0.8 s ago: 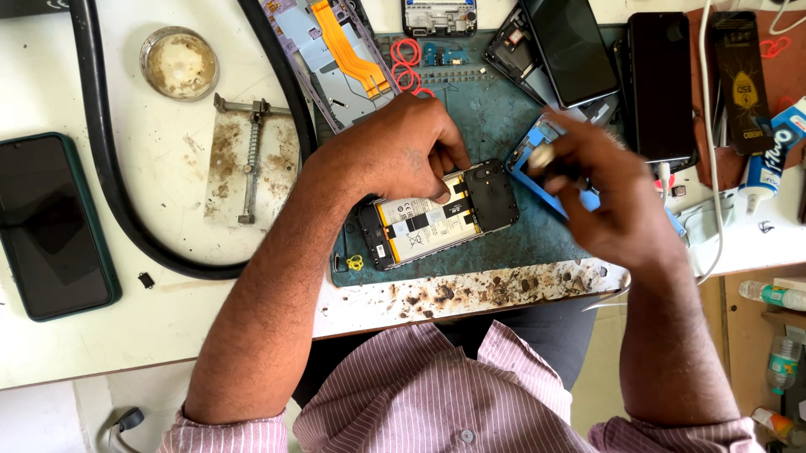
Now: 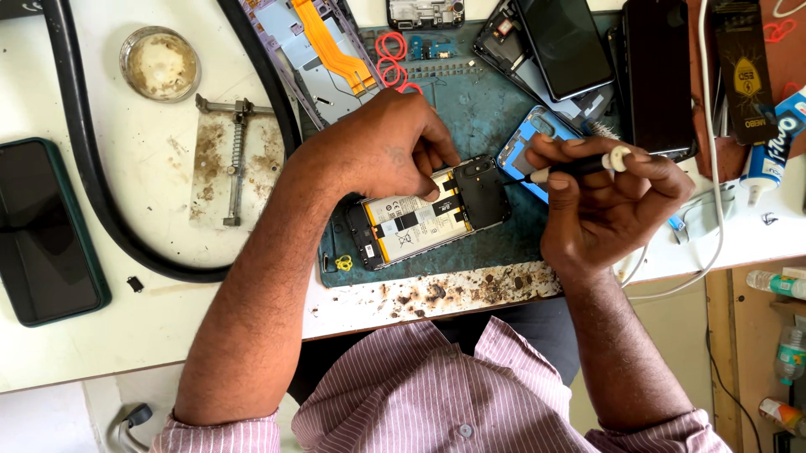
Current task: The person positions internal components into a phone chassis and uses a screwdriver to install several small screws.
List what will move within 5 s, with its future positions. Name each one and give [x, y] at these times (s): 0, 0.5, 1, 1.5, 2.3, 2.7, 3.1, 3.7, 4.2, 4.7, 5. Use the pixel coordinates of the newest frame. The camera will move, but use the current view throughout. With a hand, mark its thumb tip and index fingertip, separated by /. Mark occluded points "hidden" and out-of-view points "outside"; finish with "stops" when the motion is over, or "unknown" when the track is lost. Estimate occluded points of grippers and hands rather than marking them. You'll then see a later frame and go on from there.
black precision screwdriver with white cap: [577, 166] [570, 169] [571, 169] [565, 172] [537, 168] [528, 168] [536, 152] stops
right hand: [563, 166]/[631, 155] [557, 167]/[621, 163] [558, 165]/[620, 161] [544, 174]/[604, 172] [507, 181]/[580, 155] [491, 175]/[566, 157] [519, 163]/[579, 138] [520, 166]/[573, 144] [515, 166]/[570, 145] [518, 164]/[574, 140] [521, 162]/[576, 147]

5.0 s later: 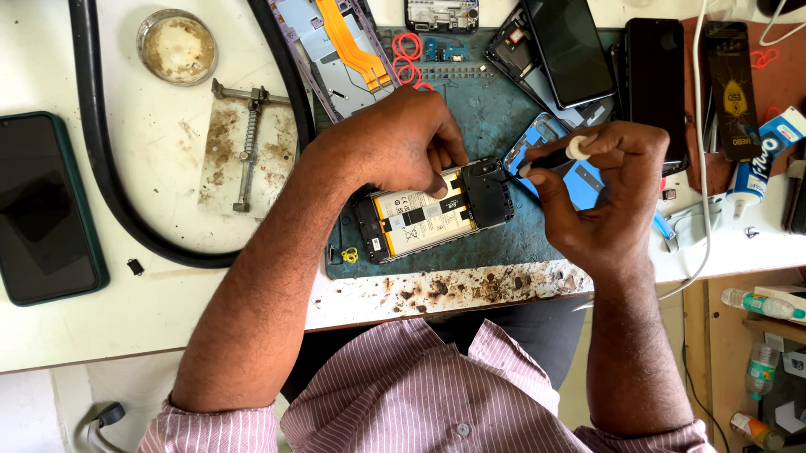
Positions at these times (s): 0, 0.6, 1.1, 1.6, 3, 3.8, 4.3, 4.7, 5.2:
black precision screwdriver with white cap: [549, 160] [549, 155] [549, 162] [554, 151] [525, 133] [532, 134] [518, 144] [515, 146] [569, 63]
right hand: [535, 165]/[592, 151] [535, 164]/[591, 145] [542, 173]/[589, 141] [533, 169]/[594, 134] [500, 138]/[495, 122] [511, 151]/[500, 135] [504, 160]/[487, 150] [507, 162]/[480, 144] [565, 59]/[616, 12]

